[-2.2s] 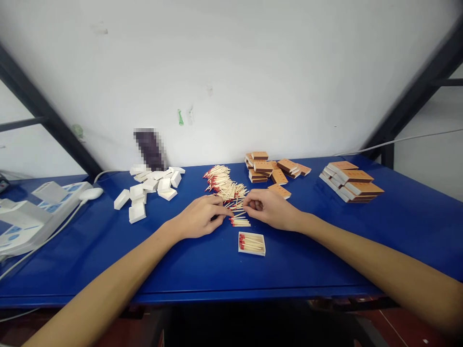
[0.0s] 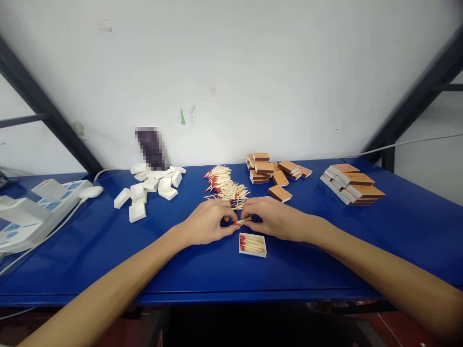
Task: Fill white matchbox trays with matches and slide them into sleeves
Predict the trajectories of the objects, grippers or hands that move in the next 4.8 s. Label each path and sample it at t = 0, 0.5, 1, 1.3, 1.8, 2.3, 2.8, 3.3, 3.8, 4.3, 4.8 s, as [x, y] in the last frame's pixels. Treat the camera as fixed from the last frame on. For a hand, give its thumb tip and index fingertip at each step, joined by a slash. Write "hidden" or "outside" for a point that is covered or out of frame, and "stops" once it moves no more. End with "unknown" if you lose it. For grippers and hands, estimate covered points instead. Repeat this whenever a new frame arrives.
white matchbox tray: [252, 245] [252, 245] [252, 245] [252, 242] [253, 242] [250, 238] [248, 237] [246, 236] stops
bunch of red-tipped matches: [243, 222] [247, 222] [254, 220] [254, 235] [253, 237] [250, 237] [248, 237] [246, 235] stops
left hand: [240, 227]/[236, 226] [235, 224]/[238, 224] [246, 261]/[236, 234] [246, 254]/[236, 236] [248, 253]/[238, 238] [250, 256]/[245, 233] [246, 254]/[243, 238] [244, 250]/[238, 233] [241, 248]/[225, 233] [242, 247]/[227, 231] [242, 247]/[241, 231]
right hand: [246, 224]/[243, 227] [253, 224]/[249, 228] [262, 223]/[259, 226] [261, 242]/[260, 243] [258, 240]/[262, 250] [254, 241]/[253, 246] [257, 230]/[255, 232] [259, 223]/[264, 227] [263, 225]/[268, 228] [253, 231]/[260, 232] [254, 219]/[256, 221]

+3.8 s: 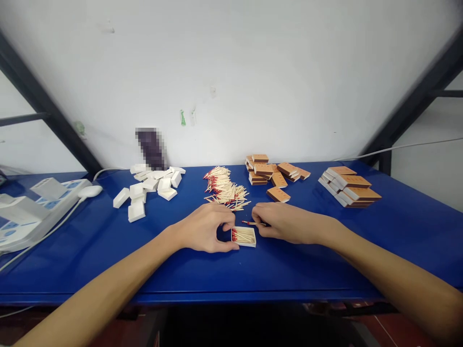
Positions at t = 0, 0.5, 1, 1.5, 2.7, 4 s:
brown matchbox sleeve: [279, 195] [279, 195] [279, 195] [279, 195] [261, 228] [246, 242]
left hand: [239, 248]/[223, 233] [240, 247]/[225, 231] [240, 248]/[239, 232] [240, 243]/[233, 227] [237, 240]/[242, 223] [249, 269]/[248, 233]
right hand: [260, 226]/[266, 229] [251, 232]/[258, 232] [252, 220]/[254, 222] [250, 217]/[255, 221] [272, 238]/[258, 221] [251, 255]/[249, 241]

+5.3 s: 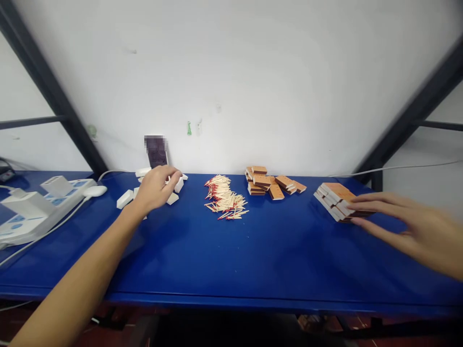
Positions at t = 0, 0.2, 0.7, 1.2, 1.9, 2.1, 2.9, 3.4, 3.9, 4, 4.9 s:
white matchbox tray: [166, 190] [166, 190] [164, 196] [224, 250] [244, 261] stops
left hand: [182, 178]/[183, 182] [177, 192]/[175, 186] [169, 202]/[169, 204] [230, 264]/[223, 261] [230, 195]/[219, 207] [227, 208]/[217, 217] [232, 231]/[212, 229] [230, 227]/[212, 228] [233, 231]/[212, 228] [234, 232]/[212, 228] [219, 211]/[215, 214]
right hand: [356, 221]/[346, 210] [300, 230]/[292, 227] [241, 220]/[239, 218] [239, 219]/[239, 222] [241, 227]/[241, 229] [240, 231]/[240, 233] [243, 231]/[243, 235] [248, 227]/[244, 233] [245, 235]/[243, 237] [243, 233]/[244, 236] [245, 232]/[237, 232]

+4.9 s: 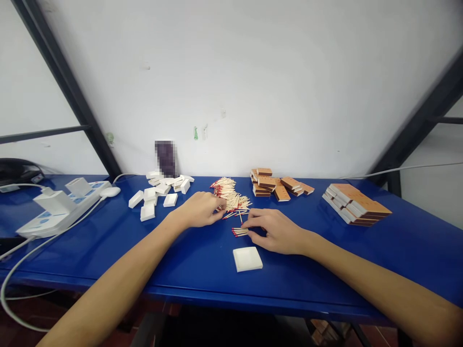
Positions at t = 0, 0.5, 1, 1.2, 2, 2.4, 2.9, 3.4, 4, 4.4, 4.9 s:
left hand: [224, 210]/[220, 213] [225, 213]/[225, 217] [227, 213]/[222, 218] [228, 216]/[223, 219] [233, 218]/[235, 221] [227, 219]/[235, 220] [226, 219]/[233, 221] [227, 219]/[233, 221] [241, 241]/[230, 227] [238, 228]/[235, 226] [235, 225]/[235, 226]
right hand: [249, 231]/[241, 231] [245, 218]/[240, 220] [242, 219]/[239, 220] [247, 220]/[240, 219] [246, 216]/[250, 220] [247, 216]/[249, 219] [253, 217]/[255, 220] [249, 216]/[246, 216] [241, 235]/[239, 228] [241, 227]/[242, 228] [244, 223]/[243, 226]

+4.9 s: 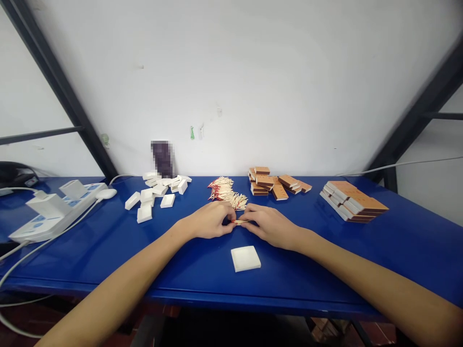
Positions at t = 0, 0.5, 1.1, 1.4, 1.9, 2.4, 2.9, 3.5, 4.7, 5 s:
white matchbox tray: [246, 258] [246, 258] [246, 258] [246, 258] [246, 258] [246, 258] [244, 255] [244, 249] [244, 258] [244, 258]
bunch of red-tipped matches: [241, 223] [243, 219] [242, 258] [243, 257] [248, 256] [248, 256] [243, 256] [243, 249] [243, 259] [243, 259]
left hand: [234, 226]/[233, 226] [226, 215]/[235, 217] [237, 223]/[235, 224] [233, 228]/[231, 229] [241, 259]/[240, 257] [220, 230]/[219, 232] [207, 208]/[207, 212] [214, 210]/[217, 212] stops
right hand: [242, 223]/[241, 226] [248, 220]/[248, 224] [248, 258]/[254, 262] [248, 258]/[253, 262] [262, 212]/[263, 221] [254, 235]/[261, 241] [248, 248]/[249, 245] [246, 264]/[239, 249] [246, 213]/[244, 211] [246, 211]/[247, 214]

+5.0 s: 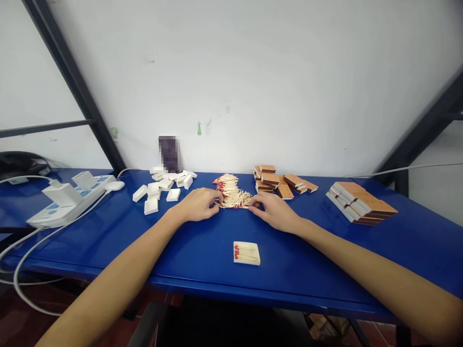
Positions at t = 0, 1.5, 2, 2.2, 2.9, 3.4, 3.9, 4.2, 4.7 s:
bunch of red-tipped matches: hidden hidden [246, 208] [246, 208] [243, 217] [243, 222] stops
left hand: [217, 206]/[221, 205] [235, 217]/[242, 213] [231, 213]/[236, 211] [231, 212]/[237, 211] [232, 218]/[238, 219] [235, 224]/[239, 221] [238, 221]/[240, 224] [236, 218]/[239, 222] [235, 218]/[240, 220]
right hand: [250, 207]/[251, 210] [249, 208]/[241, 201] [252, 210]/[246, 205] [254, 211]/[252, 212] [252, 217]/[251, 220] [251, 222]/[249, 224] [251, 222]/[251, 225] [251, 220]/[251, 223] [247, 220]/[244, 222]

